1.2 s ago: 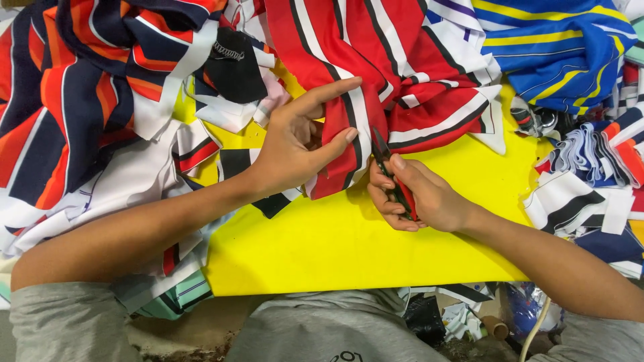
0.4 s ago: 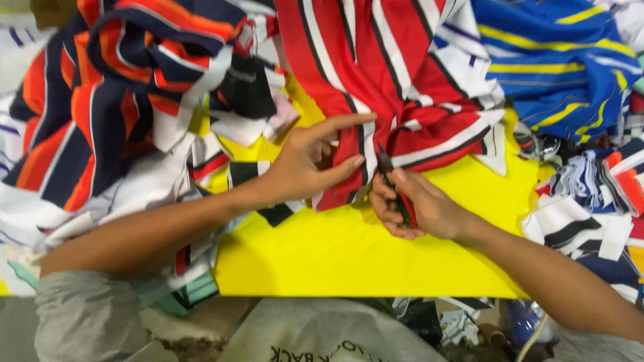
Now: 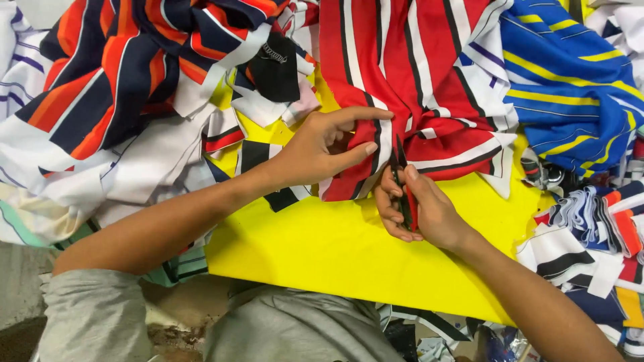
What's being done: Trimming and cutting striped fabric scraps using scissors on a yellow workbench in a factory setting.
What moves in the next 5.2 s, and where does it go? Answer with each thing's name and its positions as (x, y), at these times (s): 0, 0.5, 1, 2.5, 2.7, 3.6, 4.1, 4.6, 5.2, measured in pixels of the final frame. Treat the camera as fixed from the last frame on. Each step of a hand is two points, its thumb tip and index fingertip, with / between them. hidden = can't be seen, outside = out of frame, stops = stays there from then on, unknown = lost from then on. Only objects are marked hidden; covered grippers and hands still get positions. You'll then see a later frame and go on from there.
red fabric with white and black stripes: (402, 88) (414, 47) (405, 33) (394, 46) (397, 56) (396, 48) (397, 43) (399, 39) (401, 48)
red and black thread snips: (404, 187) (401, 178) (399, 165) (409, 171) (389, 169) (394, 179) (396, 177) (392, 179) (389, 168)
left hand: (370, 142)/(386, 112) (371, 136)/(389, 97) (362, 111)/(370, 98) (358, 109)/(367, 93) (361, 120)/(367, 104) (365, 120)/(375, 73) (361, 109)/(368, 69) (362, 114)/(365, 60) (369, 120)/(372, 88)
right hand: (412, 161)/(392, 194) (411, 153)/(389, 185) (406, 143)/(387, 177) (420, 147)/(397, 172) (400, 146)/(376, 173) (407, 152)/(375, 194) (406, 149)/(378, 196) (398, 149)/(381, 195) (399, 140)/(377, 182)

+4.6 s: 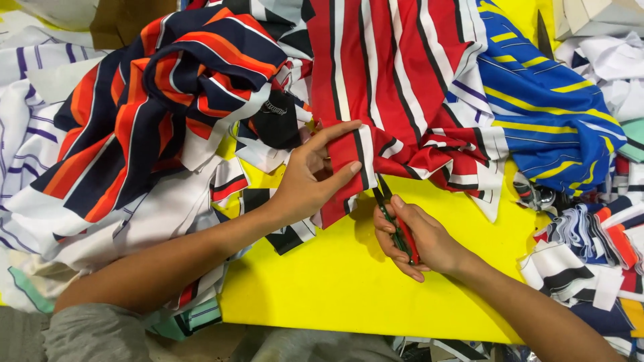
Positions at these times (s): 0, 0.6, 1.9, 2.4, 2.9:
left hand: (363, 167)/(360, 119) (368, 169)/(368, 140) (370, 186)/(369, 146) (372, 192)/(369, 152) (371, 190)/(368, 153)

